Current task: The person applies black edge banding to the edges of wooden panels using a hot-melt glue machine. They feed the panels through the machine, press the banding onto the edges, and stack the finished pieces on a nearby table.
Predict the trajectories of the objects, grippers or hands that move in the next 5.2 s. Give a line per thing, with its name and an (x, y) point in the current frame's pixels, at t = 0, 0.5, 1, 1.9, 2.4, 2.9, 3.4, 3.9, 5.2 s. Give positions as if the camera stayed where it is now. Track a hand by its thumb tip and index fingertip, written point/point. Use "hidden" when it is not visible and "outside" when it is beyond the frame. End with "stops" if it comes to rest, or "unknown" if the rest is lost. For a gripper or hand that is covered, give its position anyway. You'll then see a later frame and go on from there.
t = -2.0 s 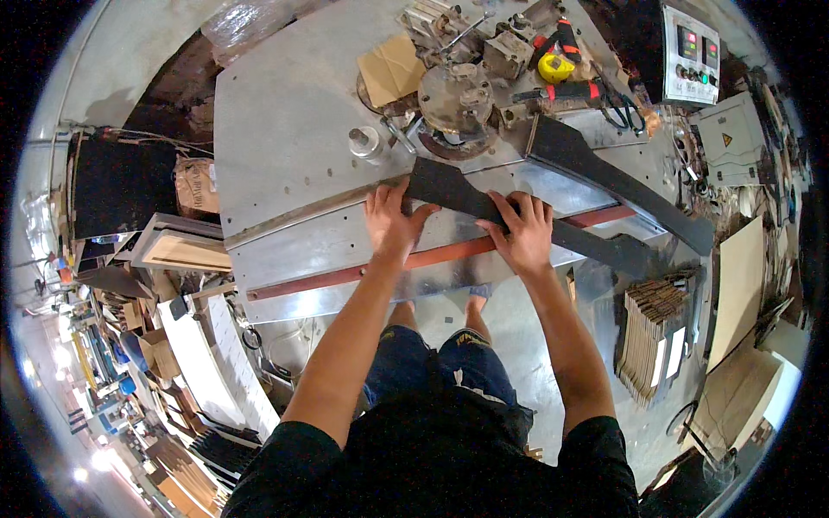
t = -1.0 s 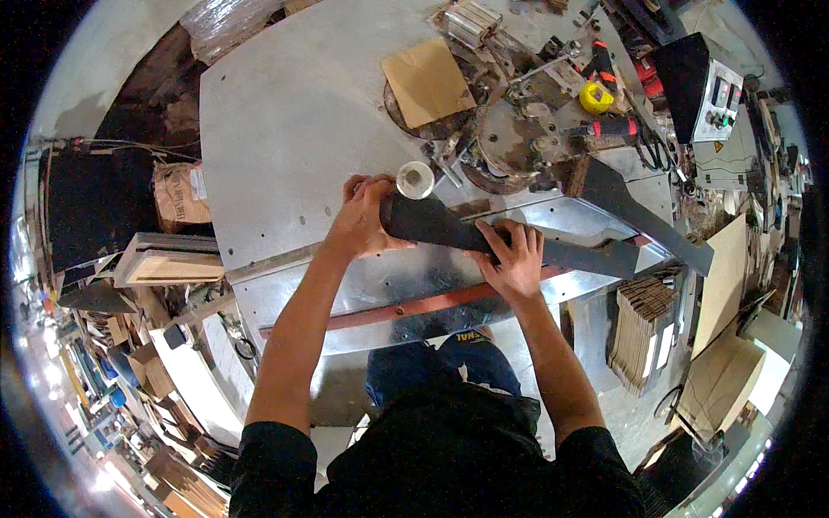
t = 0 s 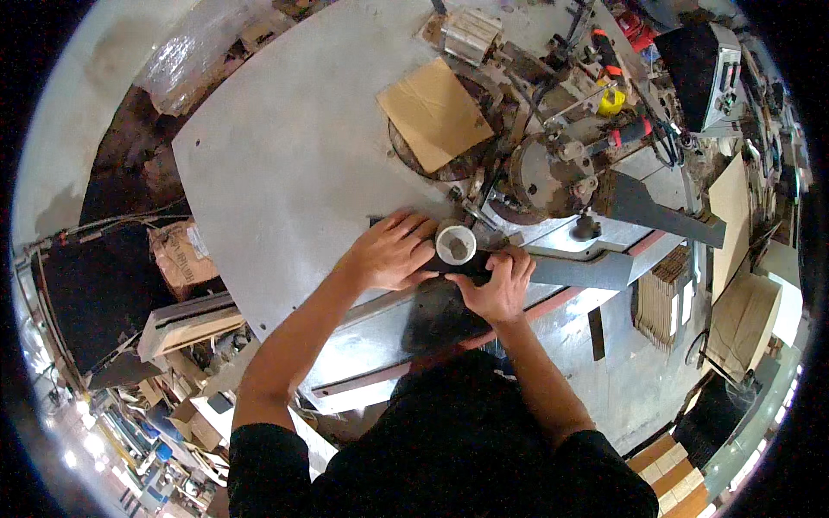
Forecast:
black contoured wooden panel: (499, 264) (476, 266) (455, 267) (420, 256) (398, 254) (378, 264) (358, 278) (333, 287) (278, 466)
left hand: (431, 271)/(422, 247) (393, 265)/(392, 256) (425, 274)/(408, 267) (428, 270)/(416, 240) (397, 271)/(386, 240) (373, 278)/(361, 244) (357, 292)/(342, 259) (302, 310)/(282, 283) (333, 475)/(318, 479)
right hand: (451, 275)/(489, 261) (502, 285)/(521, 266) (475, 283)/(498, 260) (463, 273)/(479, 244) (511, 274)/(535, 254) (489, 286)/(507, 265) (469, 276)/(486, 255) (451, 274)/(464, 247) (299, 451)/(280, 435)

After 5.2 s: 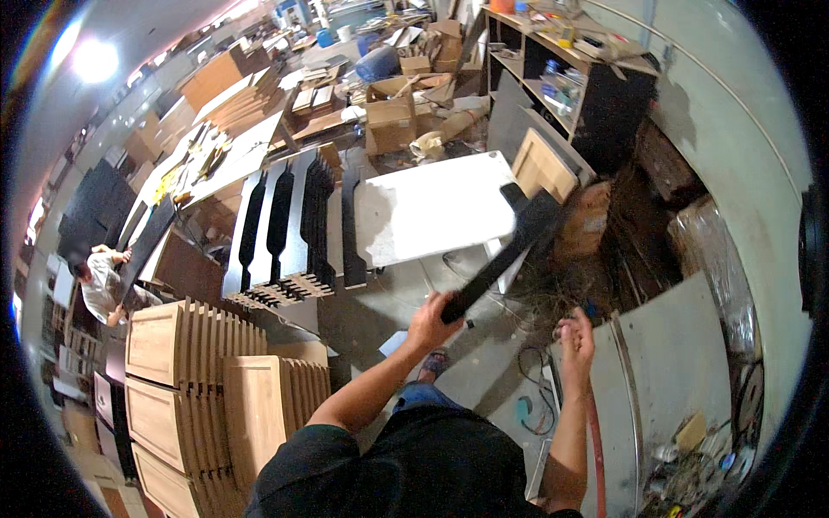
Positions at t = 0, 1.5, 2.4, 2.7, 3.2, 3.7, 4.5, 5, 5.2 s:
black contoured wooden panel: (503, 262) (396, 218) stops
left hand: (461, 318)/(454, 293) (403, 222)/(389, 222) (403, 224)/(388, 224) (403, 226)/(388, 226) (402, 225)/(388, 226) (404, 227)/(389, 228) (398, 223)/(381, 228) (463, 310)/(460, 286) (517, 384)/(533, 364)
right hand: (567, 326)/(576, 309) (516, 360)/(521, 355) (511, 365)/(515, 363) (511, 367)/(517, 363) (505, 372)/(510, 368) (500, 378)/(505, 372) (484, 407)/(490, 403) (508, 457)/(516, 453) (523, 481)/(526, 479)

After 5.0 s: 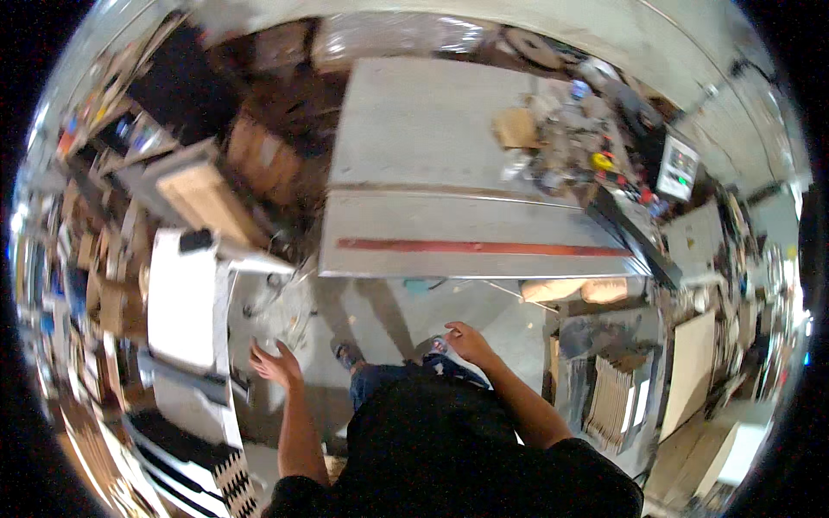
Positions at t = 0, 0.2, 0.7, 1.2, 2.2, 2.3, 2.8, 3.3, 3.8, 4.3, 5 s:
black contoured wooden panel: (637, 238) (637, 238) (637, 238) (637, 238) (640, 241) (637, 244) (610, 257) (578, 245) (585, 246) (582, 245) (592, 249)
left hand: (275, 343)/(250, 339) (360, 317)/(342, 297) (494, 220)/(490, 199) (498, 197)/(479, 174) (494, 203)/(481, 178) (496, 203)/(481, 178) (509, 196)/(492, 176) (523, 226)/(511, 203) (535, 225)/(520, 201) stops
right hand: (445, 338)/(445, 327) (482, 325)/(483, 319) (532, 316)/(532, 309) (612, 254)/(612, 245) (625, 248)/(631, 227) (626, 252)/(631, 228) (599, 265)/(604, 241) (562, 258)/(566, 233) (565, 254)/(574, 234) (563, 254)/(573, 236) (687, 197)/(688, 200)

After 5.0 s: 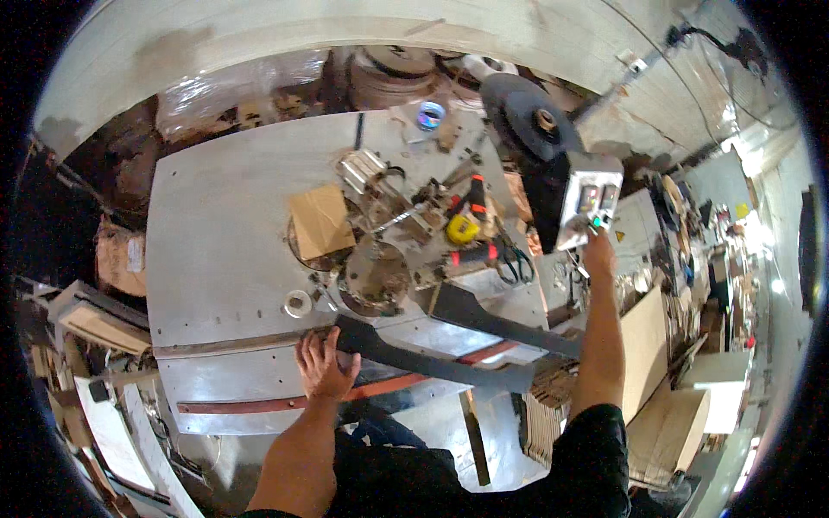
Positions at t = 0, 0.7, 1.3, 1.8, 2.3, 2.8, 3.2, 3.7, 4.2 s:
black edge banding strip: (359, 133) (359, 133) (359, 133) (359, 133) (359, 133) (359, 133) (379, 159) stops
left hand: (356, 355)/(333, 328) (359, 365)/(335, 339) (362, 368)/(339, 340) (357, 365)/(332, 339) (359, 361)/(335, 333) (277, 349)/(256, 347) (228, 317)/(209, 329) stops
right hand: (590, 231)/(593, 230) (595, 224)/(591, 239) (591, 228)/(594, 227) (588, 234)/(591, 226) (587, 257)/(585, 242) (430, 240)/(424, 226) (403, 254)/(384, 243) stops

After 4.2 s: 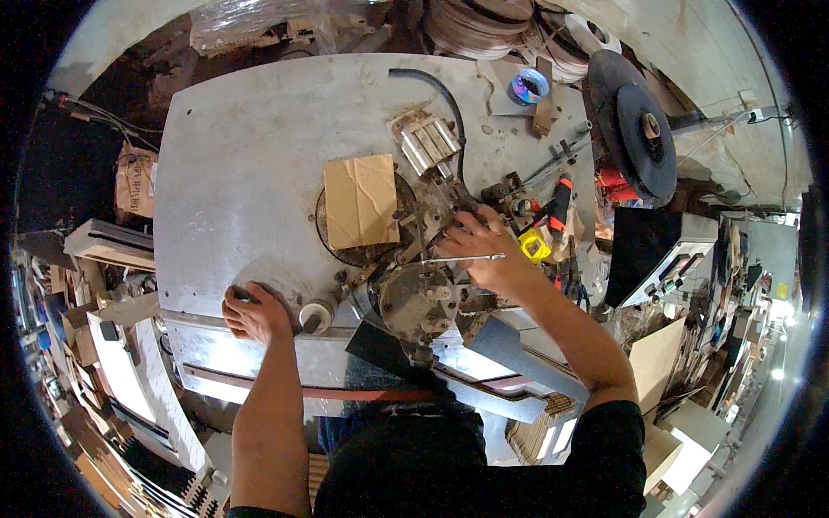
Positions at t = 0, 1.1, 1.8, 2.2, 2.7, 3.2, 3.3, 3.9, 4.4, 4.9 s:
black edge banding strip: (461, 127) (462, 129) (462, 138) (462, 140) (462, 139) (464, 135) (462, 136) (462, 136) (451, 148) (441, 161)
left hand: (249, 284)/(229, 289) (250, 283)/(229, 288) (249, 281)/(229, 287) (248, 280)/(228, 288) (248, 281)/(228, 289) (249, 280)/(229, 287) (249, 281)/(229, 288) (247, 261)/(223, 266) (277, 221)/(222, 208) (264, 233)/(220, 213)
right hand: (466, 255)/(443, 242) (467, 250)/(449, 232) (463, 250)/(449, 233) (460, 248)/(445, 234) (454, 244)/(449, 236) (468, 248)/(456, 237) (481, 256)/(471, 245) (572, 221)/(571, 214) (591, 134)/(595, 144) (606, 108)/(613, 113)

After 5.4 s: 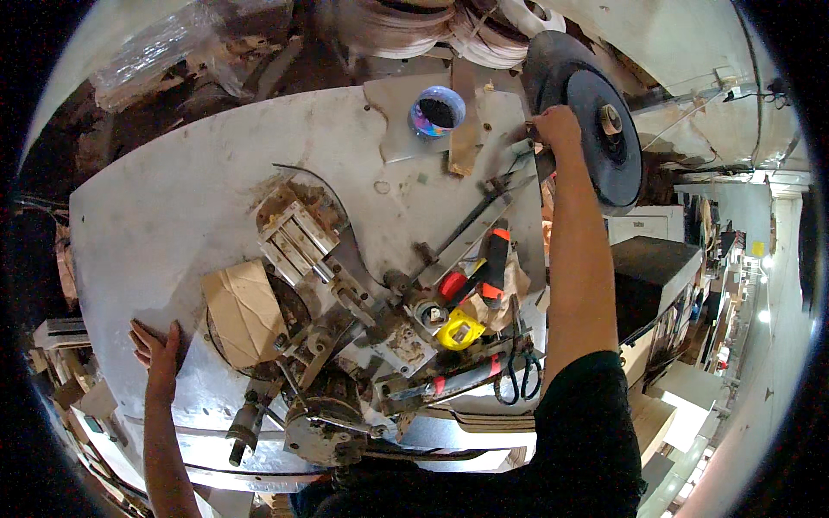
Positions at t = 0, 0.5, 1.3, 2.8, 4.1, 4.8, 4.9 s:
black edge banding strip: (352, 236) (358, 244) (372, 247) (470, 227) (498, 207) (496, 208) (485, 207)
right hand: (537, 121)/(548, 124) (534, 124)/(546, 128) (541, 132)/(551, 136) (555, 141)/(566, 137) (578, 195)/(583, 189) (557, 135)/(563, 142) (546, 131)/(548, 140)

